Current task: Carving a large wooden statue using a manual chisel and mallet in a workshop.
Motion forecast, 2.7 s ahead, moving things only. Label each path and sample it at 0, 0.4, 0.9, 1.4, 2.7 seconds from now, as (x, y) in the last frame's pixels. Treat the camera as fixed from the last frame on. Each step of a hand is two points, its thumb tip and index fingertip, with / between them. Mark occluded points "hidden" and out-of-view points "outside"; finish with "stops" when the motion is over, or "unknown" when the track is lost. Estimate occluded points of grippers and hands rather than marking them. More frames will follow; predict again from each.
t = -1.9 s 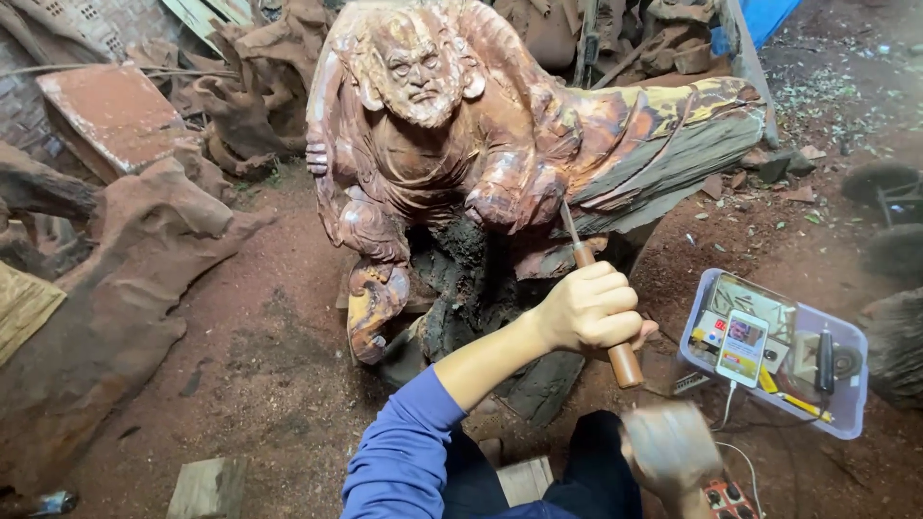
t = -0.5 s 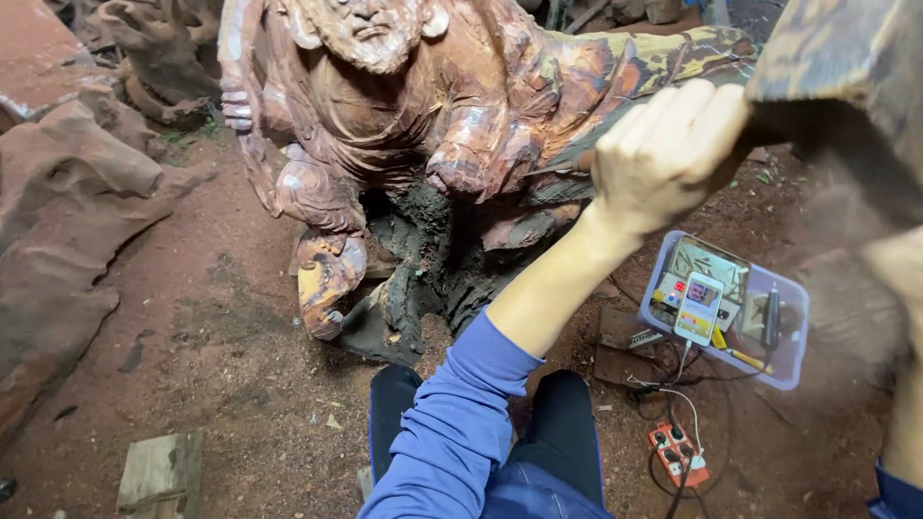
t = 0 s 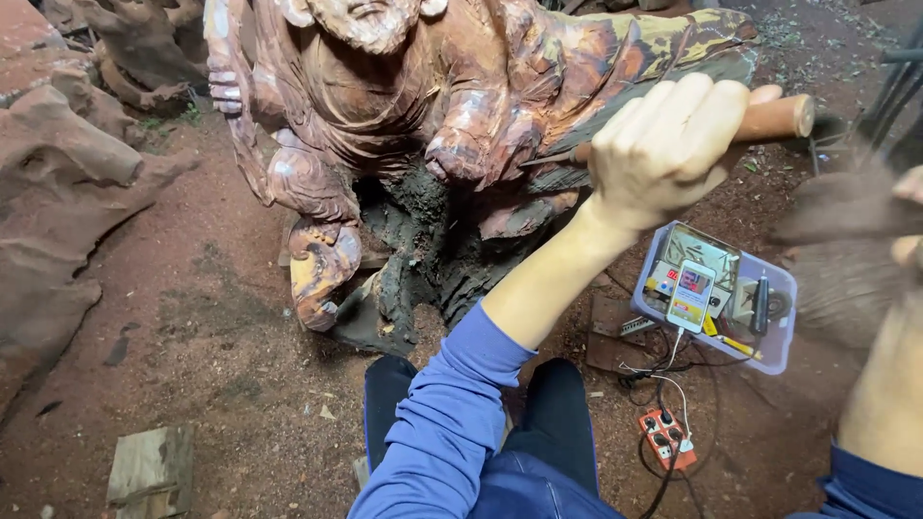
wooden-handled chisel: (663, 138) (648, 136) (649, 250) (660, 202) (442, 420)
wooden mallet: (865, 216) (844, 221) (840, 278) (841, 232) (536, 477)
left hand: (768, 97)/(722, 112) (714, 138)/(699, 115) (746, 261)/(711, 254) (771, 199)/(727, 208) (474, 468)/(492, 422)
right hand: (901, 237)/(906, 191) (879, 185)/(876, 189) (850, 241)/(860, 218) (809, 272)/(822, 263) (512, 473)/(510, 456)

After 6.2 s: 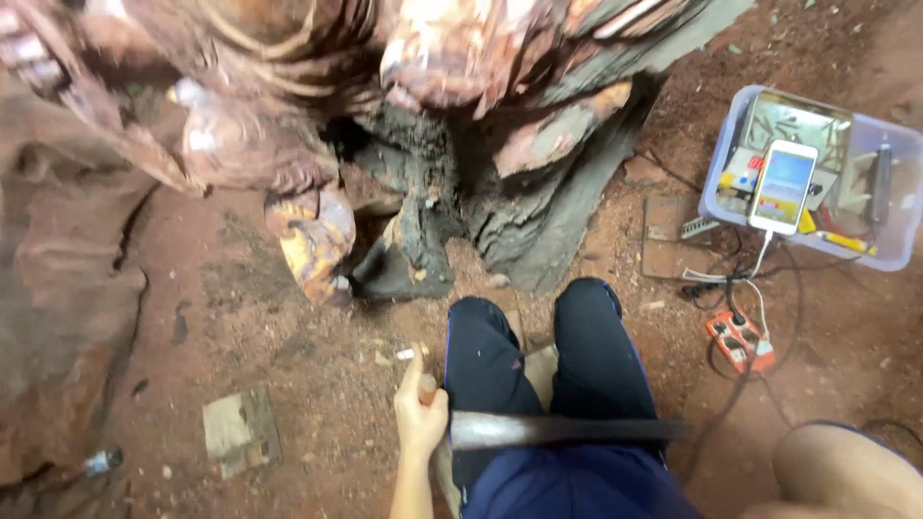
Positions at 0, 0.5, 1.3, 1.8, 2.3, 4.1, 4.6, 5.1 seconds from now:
wooden-handled chisel: (424, 386) (450, 392) (458, 387) (395, 378) (413, 367) hidden (560, 447) (565, 408)
wooden mallet: (555, 430) (555, 430) (555, 430) (544, 435) (546, 437) (538, 415) (525, 396) (577, 403)
left hand: (438, 397)/(420, 348) (459, 397)/(441, 347) (461, 390)/(445, 349) (403, 378)/(398, 361) (422, 371)/(411, 332) unknown

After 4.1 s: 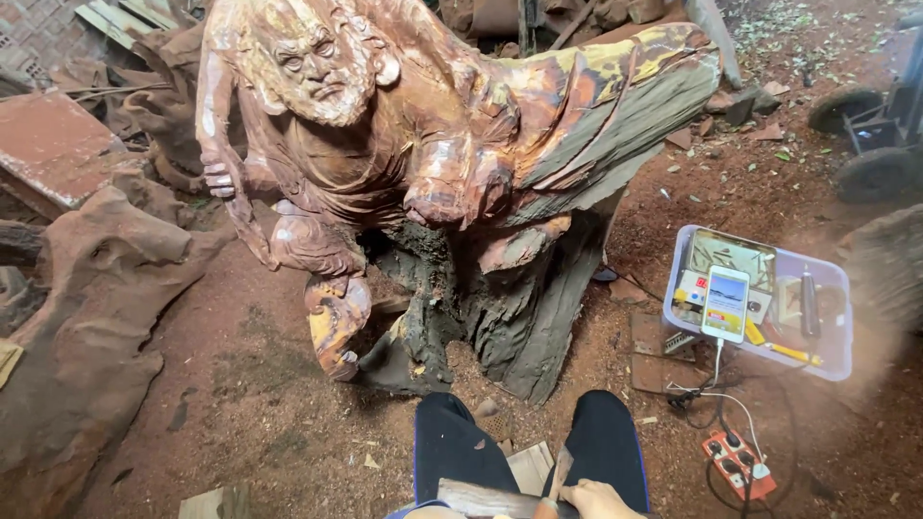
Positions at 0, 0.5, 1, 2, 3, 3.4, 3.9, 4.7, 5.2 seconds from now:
wooden-handled chisel: hidden (512, 462) (520, 436) (599, 203) (591, 307) (525, 291) (510, 297) (508, 290) (511, 289)
wooden mallet: (519, 506) (508, 486) (550, 477) (740, 369) (725, 392) (623, 445) (579, 435) (589, 443) (586, 427)
right hand: outside/(553, 499) (557, 503)/(558, 498) (572, 479)/(567, 450) (653, 399)/(651, 382) (636, 415)/(649, 423) (609, 412)/(622, 395) (575, 347)/(591, 354) (591, 351)/(601, 361) (593, 349)/(604, 360)

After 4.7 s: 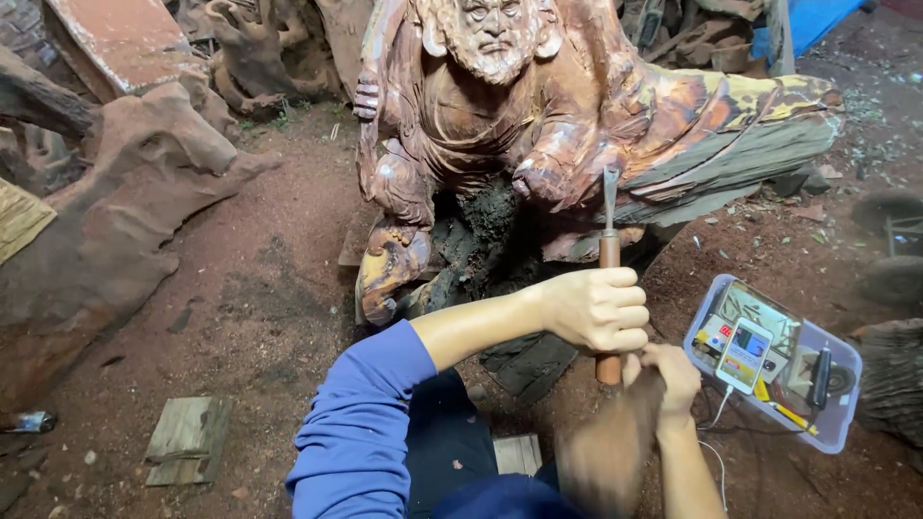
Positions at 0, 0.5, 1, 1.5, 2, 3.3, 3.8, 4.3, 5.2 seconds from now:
wooden-handled chisel: (610, 274) (617, 273) (644, 306) (656, 242) (648, 241) (481, 361) (442, 412) (514, 237) (724, 281)
wooden mallet: (617, 440) (620, 424) (773, 411) (814, 357) (756, 325) (667, 386) (609, 431) (609, 433) (767, 423)
left hand: (639, 342)/(622, 333) (659, 323)/(627, 328) (732, 358)/(742, 329) (762, 285)/(757, 236) (753, 281)/(709, 253) (477, 366)/(480, 344) (447, 397)/(450, 438) (521, 233)/(521, 233) (804, 317)/(825, 300)
right hand: (636, 359)/(641, 371) (640, 357)/(647, 370) (637, 406)/(679, 360) (720, 375)/(736, 363) (659, 347)/(674, 347) (626, 424)/(632, 416) (588, 471)/(598, 469) (586, 473)/(596, 473) (699, 434)/(710, 423)

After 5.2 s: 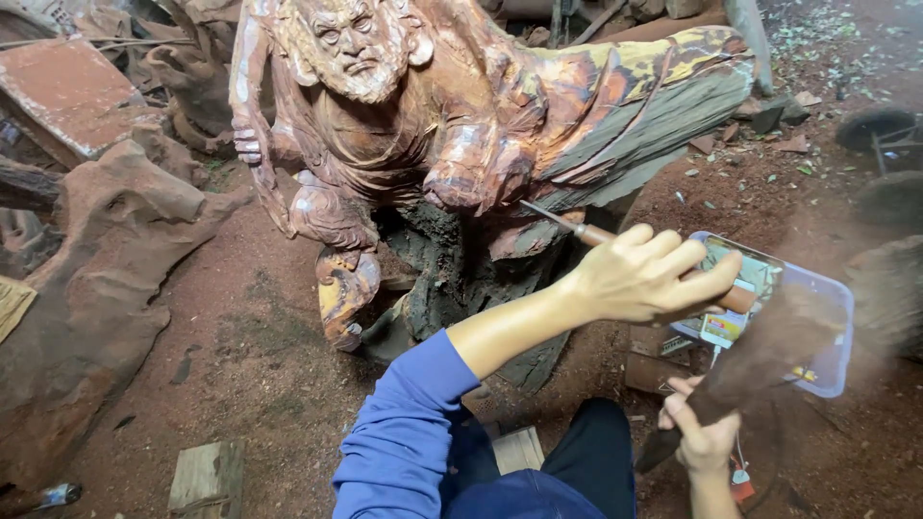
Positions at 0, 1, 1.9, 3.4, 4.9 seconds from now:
wooden-handled chisel: (637, 255) (636, 221) (623, 216) (614, 211) (447, 414)
wooden mallet: (736, 378) (801, 330) (761, 286) (834, 292) (542, 425)
left hand: (716, 280)/(734, 259) (717, 257)/(708, 220) (713, 257)/(698, 220) (694, 233)/(695, 183) (518, 414)/(487, 444)
right hand: (672, 400)/(683, 387) (713, 319)/(729, 318) (646, 329)/(653, 331) (742, 288)/(754, 285) (576, 503)/(595, 498)

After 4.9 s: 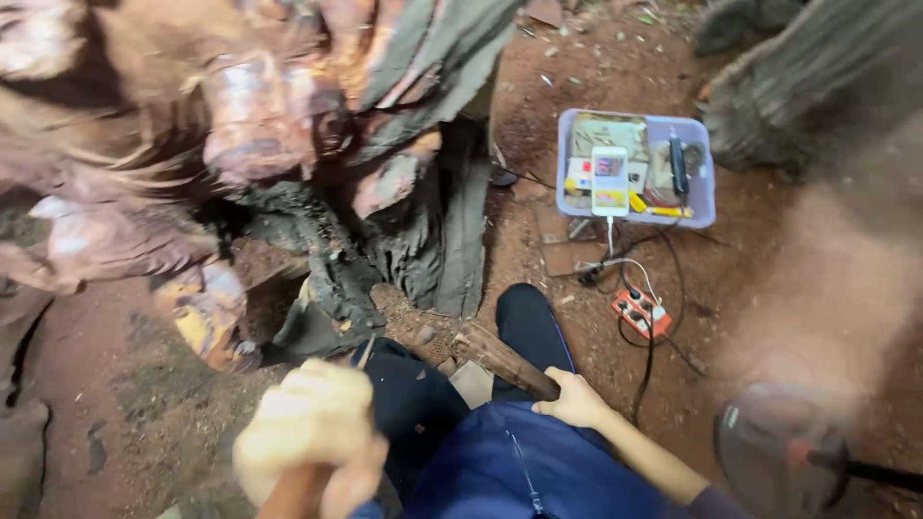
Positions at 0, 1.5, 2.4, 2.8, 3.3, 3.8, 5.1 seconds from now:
wooden-handled chisel: (320, 454) (444, 392) (450, 379) (449, 378) (453, 376) (449, 379) (448, 382)
wooden mallet: (483, 353) (546, 397) stops
left hand: (403, 415)/(386, 457) (486, 397)/(490, 395) (479, 391)/(491, 390) stops
right hand: (534, 408)/(548, 395) (605, 189)/(612, 177) (522, 322)/(520, 306) (522, 322)/(518, 299) (522, 322)/(524, 307) (534, 305)/(534, 305) (511, 320)/(504, 304)

